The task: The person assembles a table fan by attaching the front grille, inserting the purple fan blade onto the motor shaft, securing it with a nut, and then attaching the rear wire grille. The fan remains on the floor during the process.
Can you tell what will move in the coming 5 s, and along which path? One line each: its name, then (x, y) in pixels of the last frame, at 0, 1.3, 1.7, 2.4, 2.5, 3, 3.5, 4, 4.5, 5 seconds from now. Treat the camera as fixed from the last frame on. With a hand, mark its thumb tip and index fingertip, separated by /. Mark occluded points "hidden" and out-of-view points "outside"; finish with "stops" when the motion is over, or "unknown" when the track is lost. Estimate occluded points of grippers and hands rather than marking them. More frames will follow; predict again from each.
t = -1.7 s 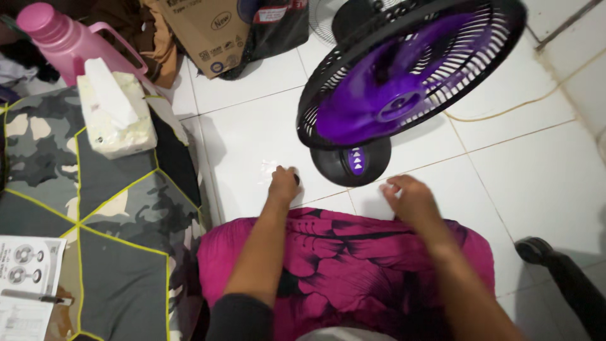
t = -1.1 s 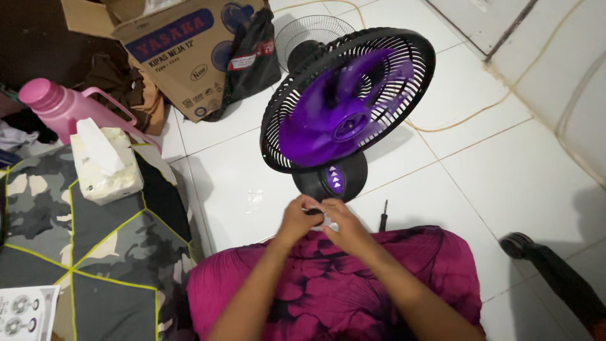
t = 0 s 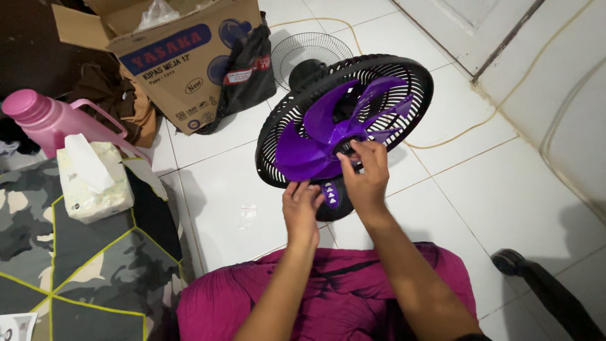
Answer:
black table fan: (338, 121) (338, 121) (338, 121) (338, 121) (338, 121) (338, 121) (339, 120) (338, 121) (335, 148) (334, 148)
purple fan blade: (343, 131) (342, 131) (343, 127) (342, 129) (343, 127) (343, 127) (342, 126) (347, 126) (347, 126) (340, 154)
black blade nut: (347, 149) (348, 147) (348, 145) (348, 145) (348, 145) (351, 143) (348, 144) (355, 137) (352, 169) (348, 172)
left hand: (310, 187)/(299, 178) (303, 189)/(306, 173) (311, 181)/(294, 156) (309, 175)/(298, 162) (306, 171)/(282, 148) (311, 176)/(313, 174) (312, 136)/(314, 146) (286, 176)/(272, 153) (275, 220)/(257, 208) (301, 202)/(296, 202)
right hand: (341, 154)/(351, 142) (340, 149)/(352, 140) (342, 149)/(354, 140) (342, 149)/(354, 140) (342, 149)/(354, 139) (343, 146)/(356, 141) (342, 149)/(352, 139) (346, 146)/(355, 140) (343, 176)/(358, 165) (339, 174)/(353, 168)

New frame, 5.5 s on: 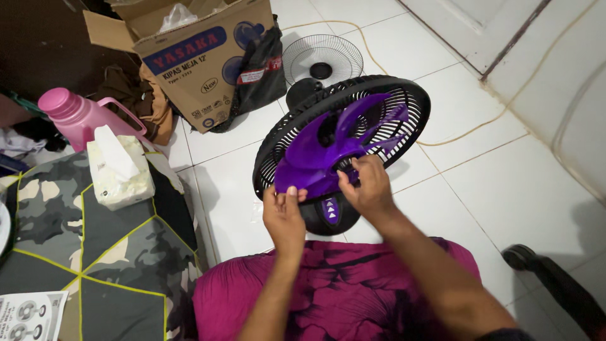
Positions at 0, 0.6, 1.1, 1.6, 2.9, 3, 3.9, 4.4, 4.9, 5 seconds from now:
black table fan: (336, 145) (335, 142) (334, 141) (330, 135) (322, 133) (321, 134) (317, 147) (315, 144) (314, 139) (314, 139)
purple fan blade: (341, 150) (342, 147) (339, 146) (337, 139) (328, 138) (328, 138) (331, 151) (329, 150) (327, 142) (327, 142)
black blade nut: (347, 166) (348, 164) (344, 160) (344, 152) (334, 153) (332, 152) (340, 161) (342, 157) (341, 150) (341, 150)
left hand: (293, 189)/(290, 183) (314, 156)/(308, 138) (310, 197)/(301, 195) (307, 192)/(308, 189) (275, 194)/(251, 184) (273, 189)/(241, 170) (309, 212)/(289, 199) (301, 180)/(298, 174) (308, 169)/(314, 170) (307, 169)/(313, 170)
right hand: (340, 172)/(354, 163) (341, 173)/(354, 160) (345, 163)/(348, 163) (339, 154)/(346, 155) (336, 155)/(332, 166) (337, 150)/(333, 164) (341, 156)/(338, 174) (335, 160)/(342, 173) (334, 157)/(347, 156) (334, 157)/(347, 154)

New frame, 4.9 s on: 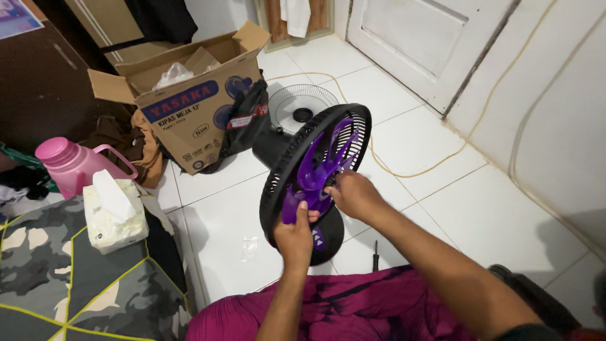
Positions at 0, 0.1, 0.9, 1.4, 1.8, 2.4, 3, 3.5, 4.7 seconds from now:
left hand: (304, 203)/(309, 204) (303, 203)/(309, 204) (306, 197)/(310, 197) (304, 201)/(308, 214) (305, 205)/(312, 212) (309, 194)/(307, 192) (310, 188)/(310, 182) (315, 187)/(314, 183) (314, 193)/(314, 190)
right hand: (327, 191)/(338, 189) (327, 191)/(338, 188) (332, 176)/(329, 189) (328, 182)/(334, 190) (331, 187)/(335, 183) (329, 183)/(330, 182) (326, 185)/(330, 179) (325, 185)/(330, 180) (331, 192)/(338, 178)

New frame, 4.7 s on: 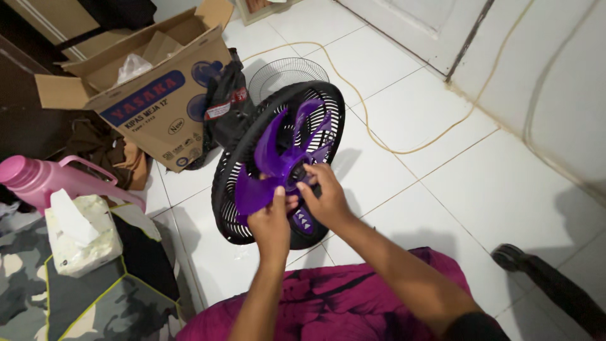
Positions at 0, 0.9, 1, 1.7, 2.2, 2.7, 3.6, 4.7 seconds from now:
black table fan: (275, 161) (279, 159) (279, 159) (278, 161) (285, 157) (303, 145) (326, 91) (307, 126)
round wire grille: (288, 87) (288, 87) (288, 87) (288, 87) (288, 87) (288, 87) (288, 87) (232, 192)
left hand: (279, 190)/(282, 186) (252, 258)/(239, 246) (250, 255)/(238, 242) (296, 235)/(280, 222) (319, 210)/(297, 203) (314, 224)/(300, 197) (292, 142)/(295, 133) (224, 203)/(224, 197)
right hand: (302, 185)/(308, 169) (347, 213)/(339, 210) (363, 256)/(361, 260) (362, 214)/(358, 214) (351, 225)/(351, 228) (350, 226)/(350, 226) (335, 214)/(339, 183) (343, 241)/(346, 230)

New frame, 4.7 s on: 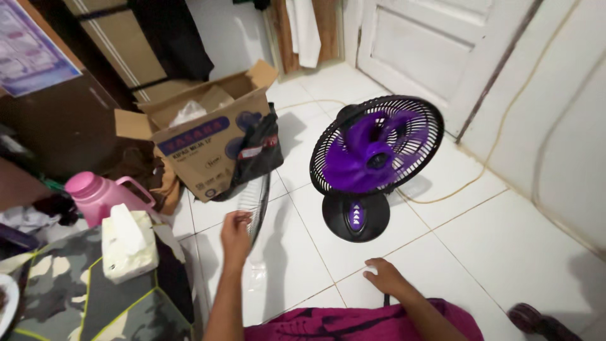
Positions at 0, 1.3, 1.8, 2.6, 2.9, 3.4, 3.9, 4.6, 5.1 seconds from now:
round wire grille: (255, 208) (400, 166) (384, 146) (353, 198) (357, 225) (353, 278) (353, 272) (363, 248) (364, 211)
left hand: (243, 218)/(243, 213) (310, 190)/(307, 168) (305, 171)/(301, 151) (264, 199)/(260, 178) (268, 219)/(264, 203) (265, 253)/(263, 238) (270, 250)/(269, 235) (271, 236)/(270, 221) (276, 220)/(271, 207)
right hand: (362, 271)/(364, 259) (472, 182)/(472, 166) (440, 151)/(451, 115) (412, 213)/(439, 176) (414, 236)/(436, 211) (415, 264)/(438, 256) (414, 260)/(435, 251) (420, 239)/(442, 214) (426, 211)/(442, 184)

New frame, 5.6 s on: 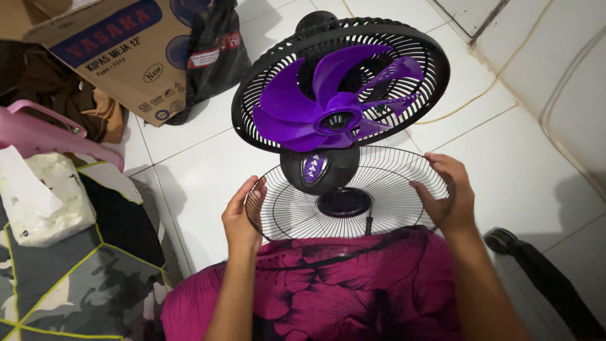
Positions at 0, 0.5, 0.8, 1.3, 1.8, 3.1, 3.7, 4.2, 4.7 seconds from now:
round wire grille: (346, 199) (345, 201) (344, 200) (345, 158) (341, 140) (346, 193) (347, 194) (343, 195) (343, 199)
left hand: (257, 192)/(254, 179) (253, 193)/(252, 180) (253, 190)/(252, 179) (252, 174)/(251, 159) (259, 151)/(250, 137) (246, 124)/(238, 115) (242, 126)/(238, 114) stops
right hand: (411, 181)/(437, 163) (412, 185)/(435, 170) (411, 183)/(434, 166) (411, 161)/(436, 135) (405, 148)/(438, 108) (412, 197)/(436, 189) (415, 196)/(440, 188) (412, 196)/(438, 190) (410, 200)/(437, 195)

